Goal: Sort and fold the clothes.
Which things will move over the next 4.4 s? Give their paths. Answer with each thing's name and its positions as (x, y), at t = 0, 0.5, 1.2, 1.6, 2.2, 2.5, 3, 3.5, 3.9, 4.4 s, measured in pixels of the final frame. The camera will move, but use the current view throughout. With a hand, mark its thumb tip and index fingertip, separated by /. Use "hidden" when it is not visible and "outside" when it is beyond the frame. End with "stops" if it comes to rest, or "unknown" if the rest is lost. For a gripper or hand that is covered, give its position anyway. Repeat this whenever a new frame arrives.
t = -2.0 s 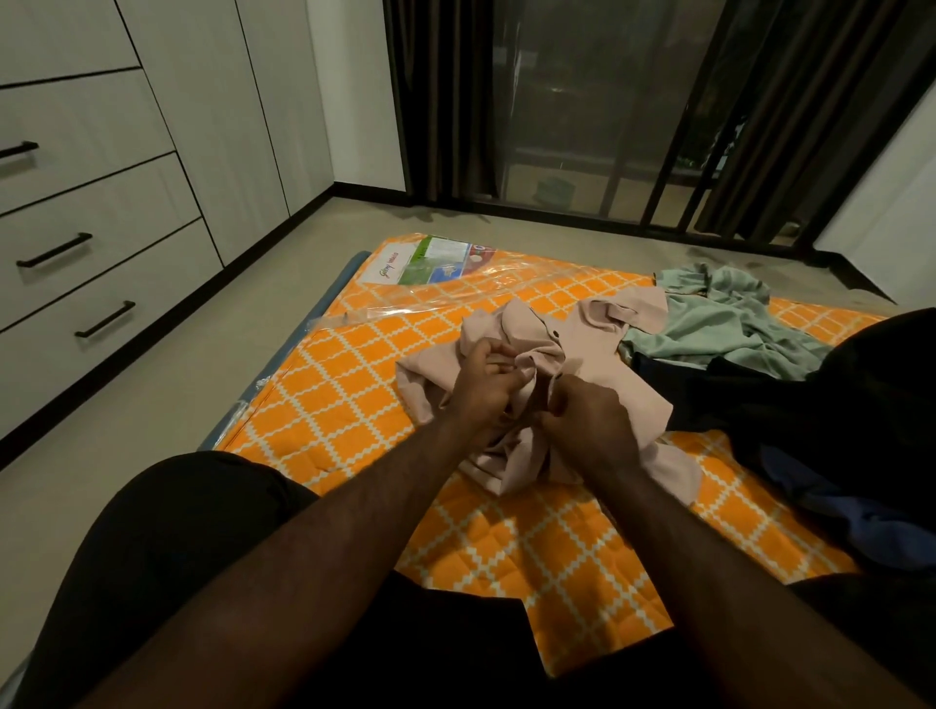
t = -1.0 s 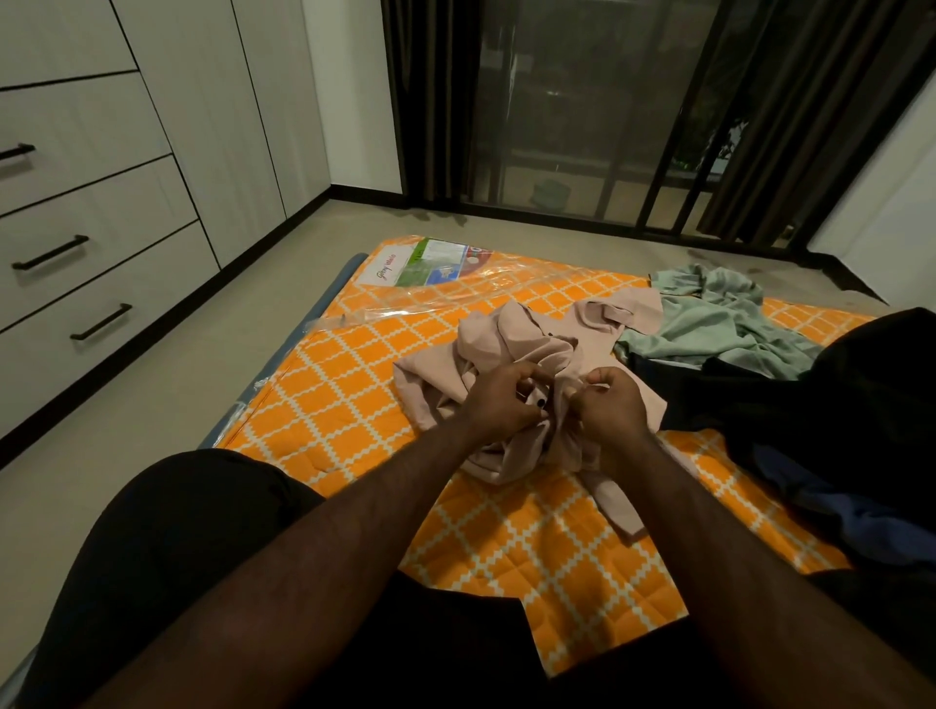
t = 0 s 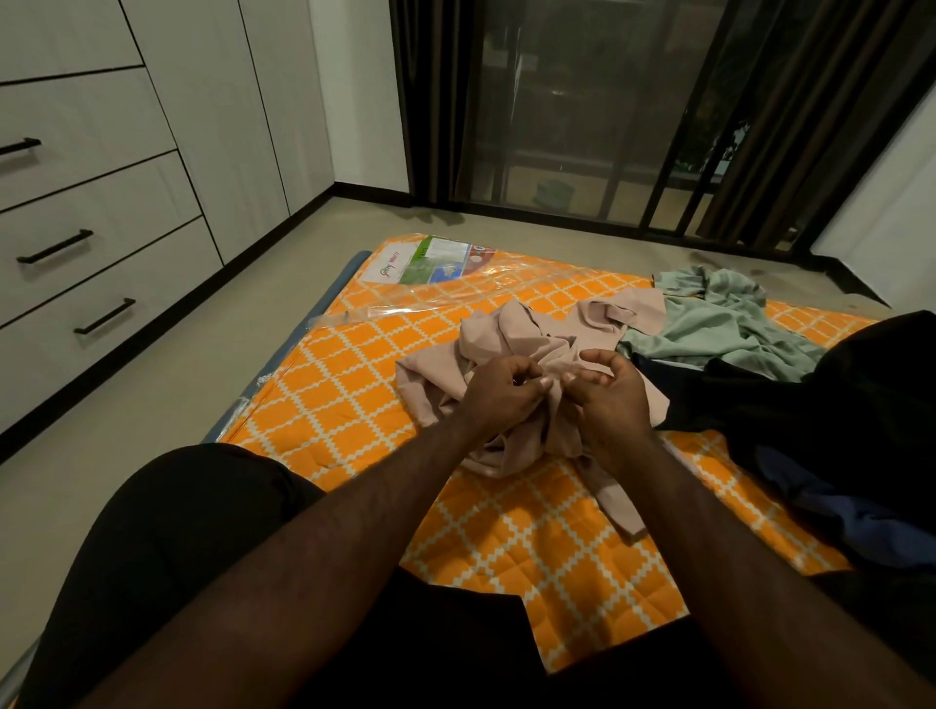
left hand: (550, 377)/(545, 388) (545, 370)/(540, 377) (539, 381)/(539, 361) (541, 387)/(544, 375) (536, 380)/(538, 369) (534, 384)/(538, 374) (535, 391)/(545, 381) (535, 413)/(572, 353) (539, 392)/(544, 391) (544, 390)/(551, 384)
right hand: (567, 378)/(582, 357) (549, 388)/(570, 382) (561, 384)/(561, 377) (549, 387)/(555, 375) (552, 384)/(560, 371) (549, 387)/(553, 373) (543, 394)/(564, 388) (536, 417)/(544, 373) (542, 387)/(552, 370) (553, 379)/(562, 376)

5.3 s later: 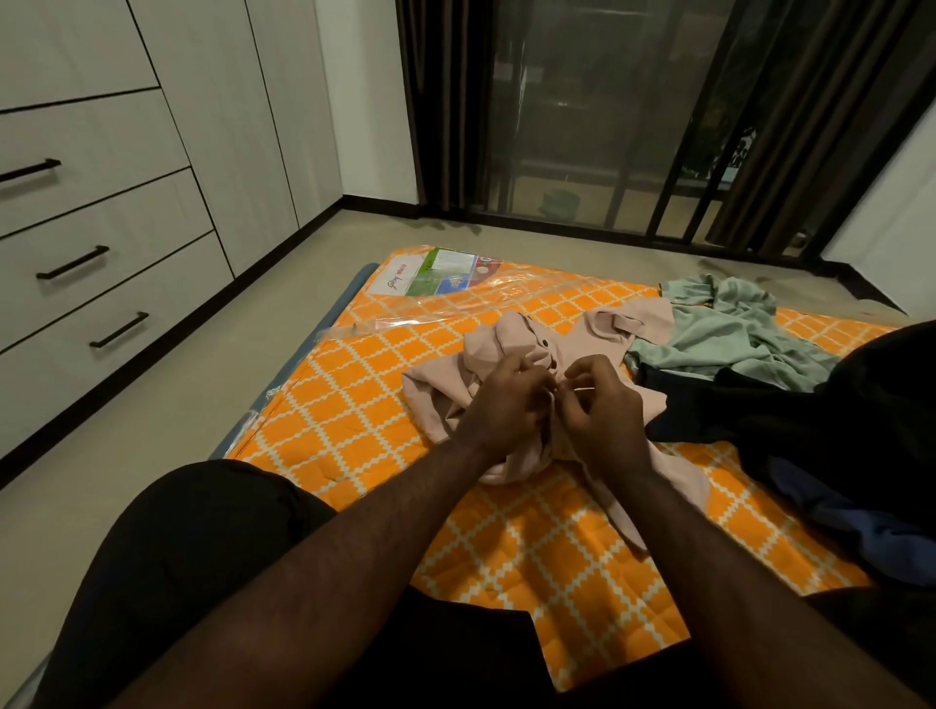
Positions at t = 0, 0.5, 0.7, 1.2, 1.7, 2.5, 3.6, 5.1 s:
left hand: (543, 400)/(554, 386) (547, 388)/(549, 384) (552, 381)/(557, 386) (566, 387)/(536, 414) (542, 398)/(553, 396) (542, 434)/(564, 396) (560, 423)/(540, 339) (534, 399)/(535, 356)
right hand: (564, 387)/(567, 378) (557, 392)/(576, 387) (559, 394)/(577, 390) (582, 380)/(588, 374) (580, 388)/(578, 355) (594, 394)/(589, 410) (565, 405)/(570, 411) (564, 393)/(565, 378)

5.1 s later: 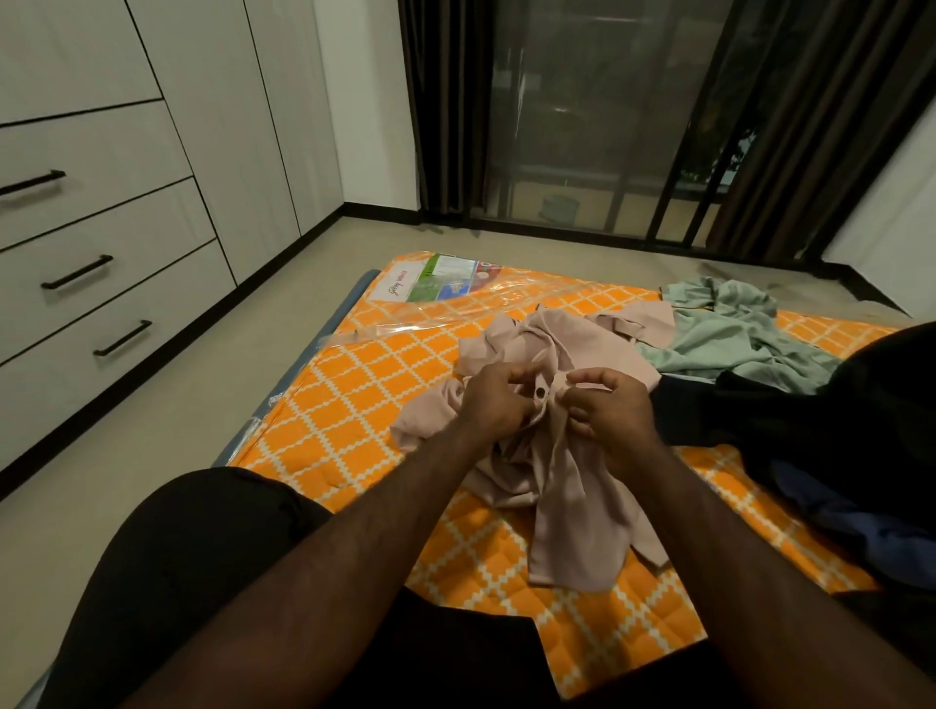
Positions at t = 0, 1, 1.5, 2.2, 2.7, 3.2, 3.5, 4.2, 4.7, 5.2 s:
left hand: (535, 404)/(536, 361) (541, 401)/(549, 394) (540, 405)/(542, 396) (540, 404)/(565, 358) (539, 402)/(538, 412) (539, 401)/(549, 390) (543, 386)/(525, 370) (551, 429)/(544, 429) (539, 409)/(520, 407) (529, 402)/(532, 404)
right hand: (565, 398)/(566, 383) (557, 402)/(558, 398) (545, 403)/(549, 396) (534, 416)/(552, 381) (549, 400)/(564, 392) (559, 393)/(562, 383) (561, 403)/(557, 392) (597, 376)/(602, 373) (583, 394)/(595, 367) (564, 431)/(578, 406)

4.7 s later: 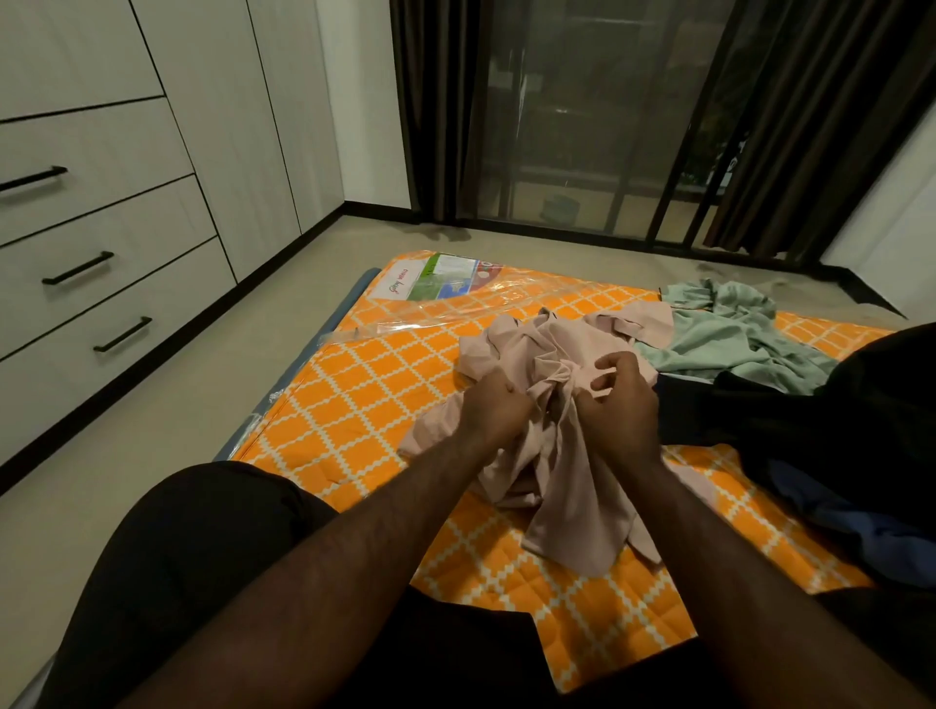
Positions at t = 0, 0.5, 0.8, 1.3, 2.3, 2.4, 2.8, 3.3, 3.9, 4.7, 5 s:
left hand: (539, 407)/(520, 405) (529, 400)/(532, 402) (548, 406)/(552, 407) (546, 451)/(552, 420) (549, 427)/(552, 419) (547, 428)/(549, 418) (541, 435)/(544, 426) (537, 426)/(531, 415) (539, 424)/(527, 408) (542, 412)/(533, 406) (547, 398)/(542, 375)
right hand: (583, 392)/(595, 366) (563, 430)/(578, 405) (581, 419)/(593, 390) (560, 440)/(585, 404) (557, 425)/(572, 431) (557, 426)/(573, 431) (556, 423)/(564, 422) (552, 417)/(552, 415) (559, 418)/(561, 410) (555, 419)/(550, 409) (550, 422)/(548, 411)

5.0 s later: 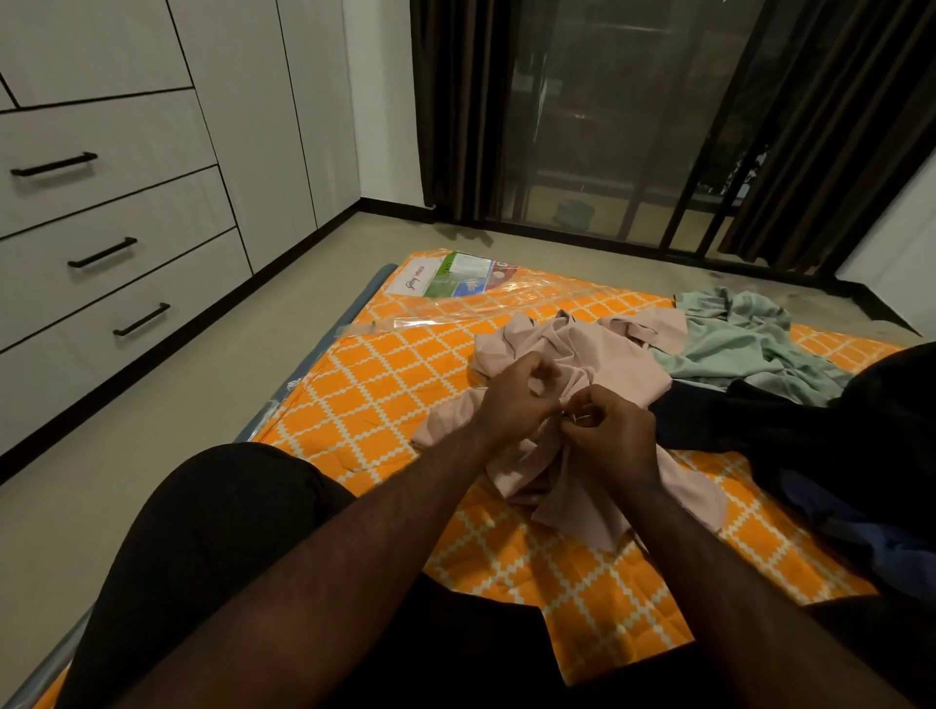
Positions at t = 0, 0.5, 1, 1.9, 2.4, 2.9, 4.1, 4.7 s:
pale pink button-up shirt: (565, 422) (566, 422) (566, 422) (566, 421) (567, 430) (567, 447) (567, 453) (571, 464)
left hand: (563, 397)/(559, 374) (551, 424)/(564, 415) (562, 414)/(558, 419) (560, 421)/(570, 416) (561, 403)/(530, 375) (575, 451)/(582, 456) (565, 427)/(559, 425) (538, 336)/(514, 371)
right hand: (565, 420)/(564, 409) (563, 413)/(565, 398) (573, 406)/(582, 403) (568, 418)/(578, 411) (590, 395)/(591, 383) (578, 398)/(585, 384) (586, 392)/(580, 386) (571, 440)/(583, 437)

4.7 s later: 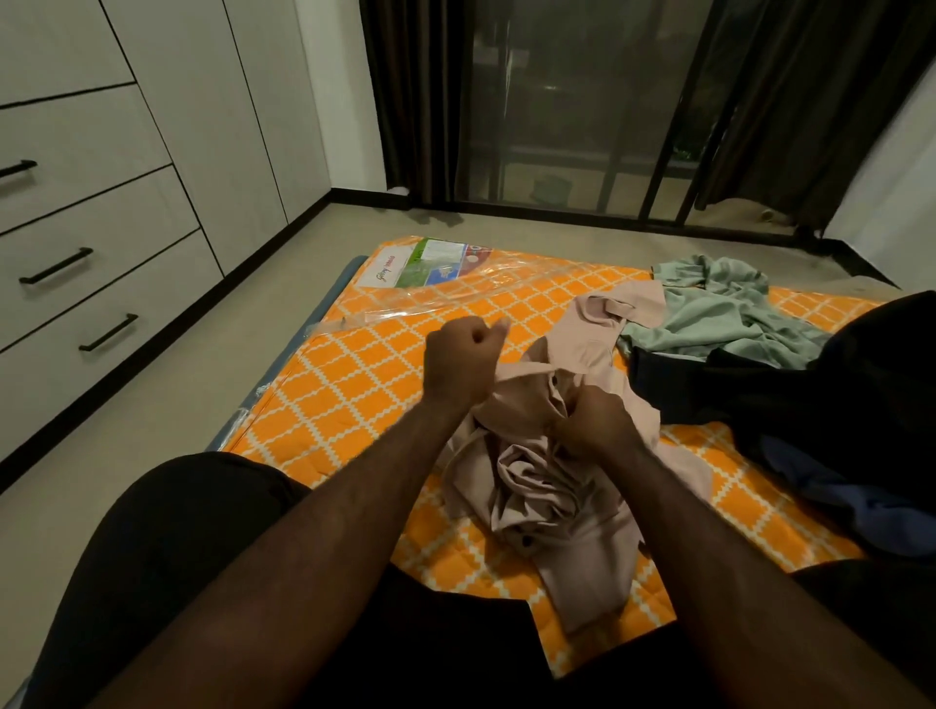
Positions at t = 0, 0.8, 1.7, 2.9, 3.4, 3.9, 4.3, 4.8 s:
pale pink button-up shirt: (548, 450) (557, 437) (564, 439) (554, 447) (551, 454) (552, 450) stops
left hand: (505, 322)/(483, 359) (491, 338)/(492, 344) (510, 378)/(522, 372) (510, 390)/(517, 383) (539, 404)/(537, 381) (542, 393)/(543, 379) (547, 409)/(562, 395) (569, 416)/(573, 390)
right hand: (548, 425)/(561, 420) (610, 350)/(621, 344) (648, 360)/(644, 353) (573, 410)/(581, 377) (556, 400)/(553, 400) (562, 381)/(558, 378) (603, 359)/(593, 346) (602, 356)/(597, 344)

